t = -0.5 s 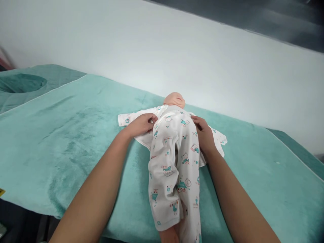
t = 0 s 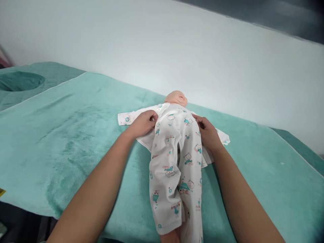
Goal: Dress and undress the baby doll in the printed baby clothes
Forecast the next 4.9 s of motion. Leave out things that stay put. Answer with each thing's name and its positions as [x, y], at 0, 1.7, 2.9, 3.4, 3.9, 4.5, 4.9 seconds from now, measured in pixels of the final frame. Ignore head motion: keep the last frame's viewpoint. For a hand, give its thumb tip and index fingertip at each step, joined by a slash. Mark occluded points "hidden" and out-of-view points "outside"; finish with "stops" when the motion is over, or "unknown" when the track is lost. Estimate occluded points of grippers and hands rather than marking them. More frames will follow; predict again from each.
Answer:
white printed baby pants: [176, 167] [181, 166] [172, 167] [170, 163] [169, 168] [168, 192] [168, 192]
white printed baby shirt: [165, 109] [165, 109] [165, 109] [165, 109] [165, 109] [165, 109] [180, 120]
left hand: [155, 122]/[156, 123] [151, 159]/[158, 158] outside outside outside [154, 162]/[159, 163] [140, 140]/[135, 133]
right hand: [194, 125]/[195, 126] [189, 164]/[185, 154] outside outside outside [197, 178]/[191, 177] [223, 157]/[223, 152]

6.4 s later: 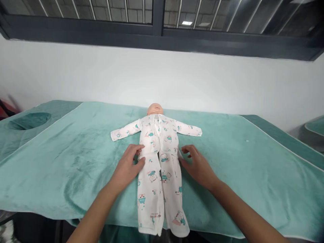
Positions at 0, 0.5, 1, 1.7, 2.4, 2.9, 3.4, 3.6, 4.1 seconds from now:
left hand: [142, 157]/[145, 148] [138, 158]/[139, 161] [155, 115]/[155, 118] [157, 111]/[157, 112] [156, 116]/[156, 112] [156, 116]/[156, 112] [154, 115]/[156, 116] [154, 120]/[154, 122] [156, 121]/[155, 124]
right hand: [182, 158]/[179, 152] [182, 159]/[181, 163] [157, 116]/[160, 119] [158, 113]/[158, 115] [156, 118]/[155, 115] [156, 117]/[157, 114] [157, 117]/[159, 117] [155, 124]/[161, 126] [159, 122]/[161, 125]

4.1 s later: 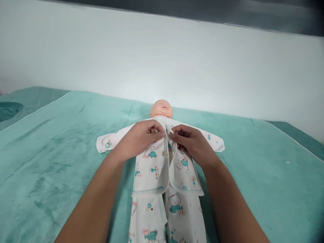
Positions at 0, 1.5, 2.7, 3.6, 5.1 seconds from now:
left hand: [166, 133]/[164, 137] [168, 136]/[165, 139] [168, 136]/[166, 134] [165, 135]/[163, 131] [169, 154]/[168, 157]
right hand: [171, 134]/[172, 138] [170, 133]/[171, 138] [166, 140]/[171, 137] [168, 135]/[169, 137] [174, 152]/[180, 163]

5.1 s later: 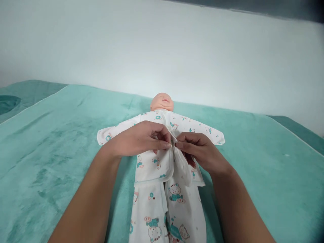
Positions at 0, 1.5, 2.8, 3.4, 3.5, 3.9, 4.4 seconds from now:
left hand: [171, 145]/[169, 148] [169, 148]/[166, 147] [168, 131]/[168, 131] [167, 125]/[168, 130] [167, 123]/[166, 128] [161, 116]/[166, 117] [151, 120]/[165, 116]
right hand: [175, 143]/[181, 155] [168, 150]/[171, 149] [174, 139]/[176, 142] [181, 128]/[180, 126] [178, 130]/[176, 123] [172, 135]/[168, 121] [171, 133]/[166, 124]

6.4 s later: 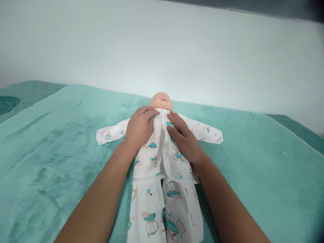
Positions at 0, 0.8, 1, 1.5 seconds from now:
white printed baby shirt: [164, 145] [163, 138] stops
left hand: [149, 116]/[160, 112] [101, 139]/[101, 129] [95, 136]/[100, 125] [93, 142]/[101, 127]
right hand: [168, 125]/[166, 113] [219, 138]/[227, 133] [213, 135]/[216, 130] [219, 133]/[220, 127]

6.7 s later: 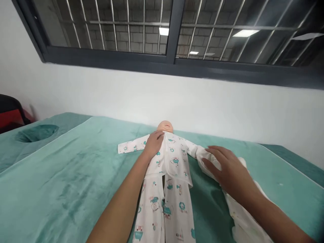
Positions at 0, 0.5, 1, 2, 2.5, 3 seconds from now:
cream floral baby garment: [243, 206] [241, 181] stops
left hand: [162, 135]/[166, 134] [162, 136]/[166, 133] [160, 136]/[166, 132] [162, 142]/[169, 141] [161, 142]/[169, 142] [161, 143]/[167, 144]
right hand: [204, 158]/[203, 150] [203, 151]/[209, 146] [164, 134]/[168, 137] [165, 141]/[171, 146] [172, 146]/[176, 150] [171, 143]/[171, 146]

